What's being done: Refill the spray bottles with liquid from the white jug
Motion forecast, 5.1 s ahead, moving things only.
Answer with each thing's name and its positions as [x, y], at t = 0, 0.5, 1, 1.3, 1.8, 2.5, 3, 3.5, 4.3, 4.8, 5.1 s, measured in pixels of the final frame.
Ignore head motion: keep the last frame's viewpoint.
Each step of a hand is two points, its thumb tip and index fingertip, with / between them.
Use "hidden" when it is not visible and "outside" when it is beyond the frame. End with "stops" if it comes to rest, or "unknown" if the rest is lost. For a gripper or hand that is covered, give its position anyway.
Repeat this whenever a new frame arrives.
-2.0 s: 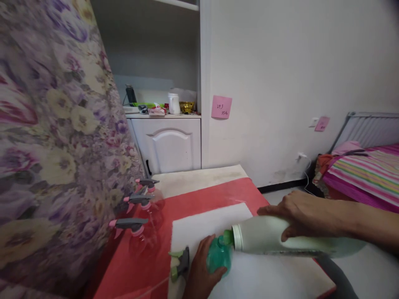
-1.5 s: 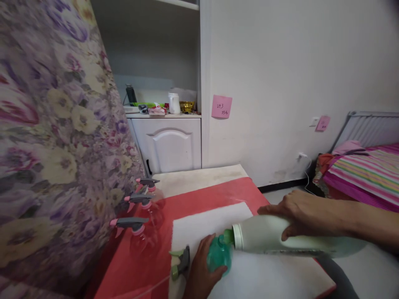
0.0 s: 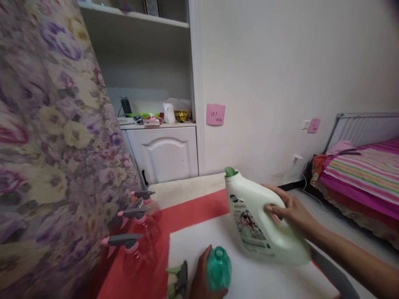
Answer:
white jug with green spout: [262, 223] [226, 206] stops
green translucent spray bottle: [219, 270] [219, 270] [219, 272] [220, 273] [230, 280] [231, 283] [232, 282] [231, 281] [232, 282] [233, 281] [235, 283]
grey and green spray head with tube: [180, 277] [180, 277] [180, 277] [180, 277] [180, 277] [179, 284] [183, 270] [190, 245] [225, 249] stops
left hand: [218, 293]/[211, 248] [225, 290]/[212, 251] outside/[209, 252] [228, 298]/[212, 254] outside/[219, 264] outside/[181, 289] unknown
right hand: [266, 206]/[261, 187] [231, 209]/[239, 192] [241, 259]/[240, 235] [229, 288]/[225, 249] outside/[236, 259] outside/[234, 261] outside/[235, 260] stops

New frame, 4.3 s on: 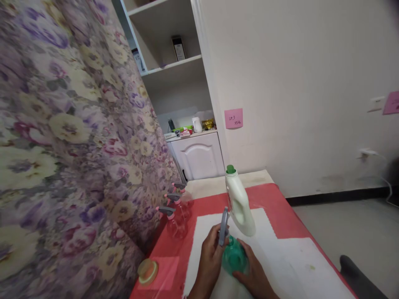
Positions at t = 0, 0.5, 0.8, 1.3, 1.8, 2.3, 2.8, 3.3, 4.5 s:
left hand: [228, 237]/[228, 226] [230, 240]/[231, 232] [231, 240]/[232, 233] [231, 242]/[232, 234] [232, 243]/[231, 232] [231, 246]/[227, 231] [232, 247]/[230, 231] [231, 239]/[230, 230] [231, 242]/[232, 237]
right hand: [235, 270]/[238, 241] [235, 271]/[238, 241] [235, 271]/[238, 241] [235, 270]/[238, 241] [237, 251]/[235, 233] [232, 245]/[229, 242] [229, 243]/[229, 239] [235, 250]/[230, 236] [236, 248]/[232, 236]

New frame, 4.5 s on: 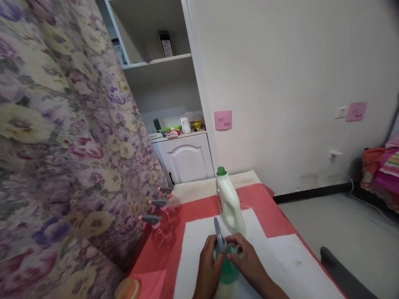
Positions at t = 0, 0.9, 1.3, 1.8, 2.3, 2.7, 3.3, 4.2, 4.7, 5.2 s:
green translucent spray bottle: [227, 269] [229, 264] stops
left hand: [223, 248]/[224, 243] [225, 247]/[218, 229] [217, 242]/[219, 232] [223, 232]/[223, 235] [225, 233]/[223, 239] [223, 234]/[222, 239] stops
right hand: [229, 254]/[224, 241] [225, 247]/[223, 241] [222, 246]/[221, 239] [221, 245]/[222, 239] [220, 241]/[225, 238] [219, 242]/[223, 240] stops

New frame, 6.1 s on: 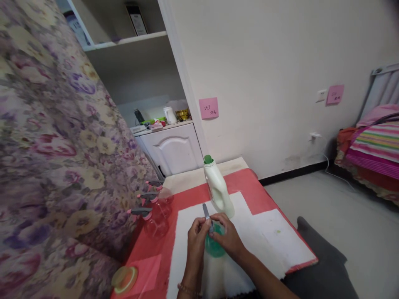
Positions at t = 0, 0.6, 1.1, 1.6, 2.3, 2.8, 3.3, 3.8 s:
left hand: [210, 220]/[209, 223] [210, 220]/[209, 224] [204, 221]/[208, 222] [206, 235]/[209, 231] [203, 248]/[204, 244] [206, 252]/[209, 248] [210, 255]/[208, 248] [211, 257]/[208, 240]
right hand: [212, 231]/[212, 222] [221, 227]/[215, 223] [215, 244]/[218, 222] [221, 250]/[221, 225] unknown

